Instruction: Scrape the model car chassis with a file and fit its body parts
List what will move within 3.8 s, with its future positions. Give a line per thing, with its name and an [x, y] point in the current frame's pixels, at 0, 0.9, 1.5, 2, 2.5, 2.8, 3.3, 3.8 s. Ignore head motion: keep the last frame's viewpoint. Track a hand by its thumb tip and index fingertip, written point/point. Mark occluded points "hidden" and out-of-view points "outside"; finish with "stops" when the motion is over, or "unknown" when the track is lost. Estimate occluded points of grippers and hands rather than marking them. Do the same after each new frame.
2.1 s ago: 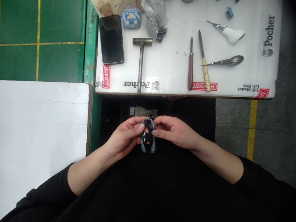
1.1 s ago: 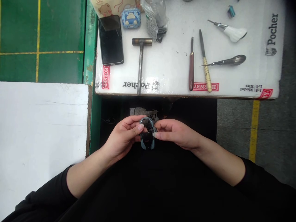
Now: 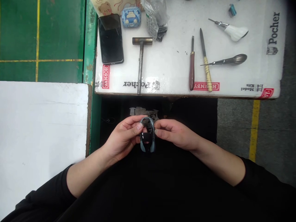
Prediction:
left hand: [145, 125]/[146, 119] [145, 125]/[144, 116] [145, 126]/[143, 116] [143, 124]/[144, 116] [145, 125]/[147, 119] [146, 126]/[148, 121] [150, 130]/[150, 122] [144, 124]/[147, 119]
right hand: [151, 134]/[156, 136] [151, 134]/[156, 134] [151, 135]/[152, 134] [151, 130]/[152, 133] [149, 136]/[152, 132] [152, 129]/[153, 130] [152, 128]/[157, 135] [150, 136]/[152, 131]

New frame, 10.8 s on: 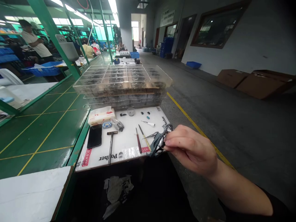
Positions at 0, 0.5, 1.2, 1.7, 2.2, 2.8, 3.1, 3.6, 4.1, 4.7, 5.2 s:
blue-grey and black model car body: [160, 141] [163, 146] [157, 197] outside [126, 174] [128, 172] [129, 170] [130, 173] [131, 180] stops
right hand: [165, 146]/[165, 147] [170, 151]/[171, 153] [164, 191]/[166, 193] outside [132, 181]/[132, 180] [132, 170]/[132, 170] [133, 169]/[134, 168] [131, 170]/[135, 181] [131, 169]/[137, 182] [130, 176]/[134, 190] [129, 178]/[133, 191]

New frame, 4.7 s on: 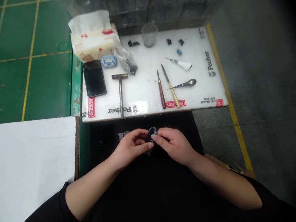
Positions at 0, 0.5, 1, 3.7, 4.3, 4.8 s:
blue-grey and black model car body: [151, 138] [150, 139] [149, 142] hidden hidden outside
red-handled scraper: [160, 89] [160, 89] [160, 89] hidden hidden outside
left hand: [156, 146]/[152, 135] [157, 148]/[150, 137] [152, 139]/[152, 134] unknown
right hand: [151, 135]/[155, 145] [149, 136]/[153, 146] [154, 126]/[152, 132] unknown

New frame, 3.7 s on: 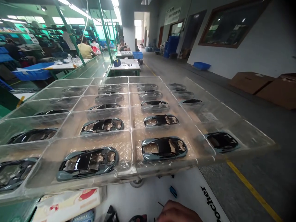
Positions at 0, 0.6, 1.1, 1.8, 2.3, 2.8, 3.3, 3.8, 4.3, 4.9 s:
blue-grey and black model car body: [88, 164] [88, 164] [88, 164] [88, 164] [88, 164] [88, 164] [88, 164] [90, 150] hidden hidden

